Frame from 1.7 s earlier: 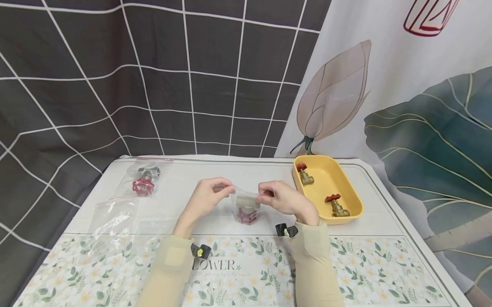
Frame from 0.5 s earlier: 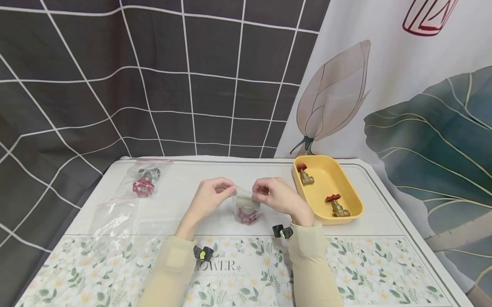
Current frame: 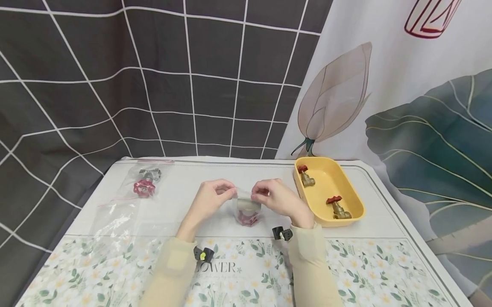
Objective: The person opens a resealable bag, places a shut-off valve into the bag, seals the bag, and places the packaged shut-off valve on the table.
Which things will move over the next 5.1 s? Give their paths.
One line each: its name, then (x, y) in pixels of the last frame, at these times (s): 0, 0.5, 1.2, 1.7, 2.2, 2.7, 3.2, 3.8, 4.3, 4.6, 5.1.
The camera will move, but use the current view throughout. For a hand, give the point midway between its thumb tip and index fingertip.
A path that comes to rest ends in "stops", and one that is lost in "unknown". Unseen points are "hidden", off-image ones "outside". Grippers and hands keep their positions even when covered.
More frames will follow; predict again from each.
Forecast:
right hand: (255, 199) (255, 199) (257, 200) (260, 201) (260, 202) (262, 202) (263, 203) (265, 203) (267, 204) stops

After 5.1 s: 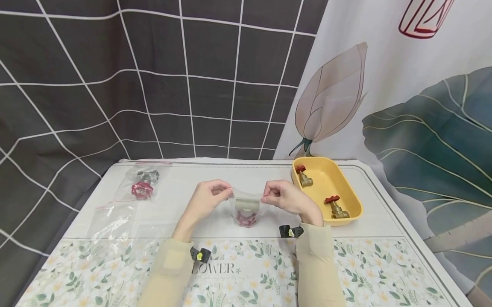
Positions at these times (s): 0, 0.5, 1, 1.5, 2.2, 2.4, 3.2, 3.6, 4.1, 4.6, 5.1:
clear resealable bag containing a red-handled brass valve: (247, 209) (248, 208) (248, 208) (246, 208) (245, 204) (238, 201) (202, 191) (192, 183) (183, 179) stops
left hand: (234, 191) (235, 191) (238, 193) (244, 206) (241, 198) (235, 196) (197, 185) (188, 178) (179, 171) (178, 173) (178, 176)
right hand: (267, 202) (271, 200) (261, 208) (252, 208) (250, 204) (244, 205) (209, 191) (197, 182) (190, 176) stops

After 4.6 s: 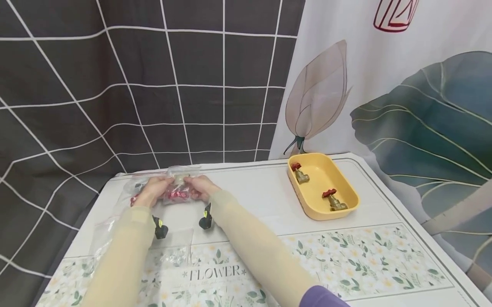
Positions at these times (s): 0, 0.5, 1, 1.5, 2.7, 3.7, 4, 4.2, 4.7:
empty clear resealable bag: (169, 249) (169, 249) (169, 249) (169, 249) (165, 250) (184, 237) (194, 229) (202, 224) (213, 218)
left hand: (175, 180) (175, 183) (177, 185) (172, 179) (187, 234) (203, 229) (212, 221) (217, 217) (227, 207)
right hand: (185, 182) (187, 183) (190, 186) (201, 186) (202, 196) (217, 205) (222, 204) (225, 205) (233, 204)

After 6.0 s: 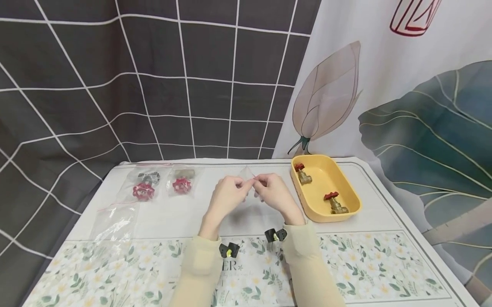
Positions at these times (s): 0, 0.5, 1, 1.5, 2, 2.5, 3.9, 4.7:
empty clear resealable bag: (243, 188) (245, 194) (248, 198) (245, 196) (241, 194) (246, 199) stops
left hand: (252, 188) (243, 193) (235, 195) (237, 193) (236, 176) (242, 188) stops
right hand: (255, 184) (258, 185) (264, 189) (260, 189) (260, 191) (260, 191) (309, 170) (318, 165)

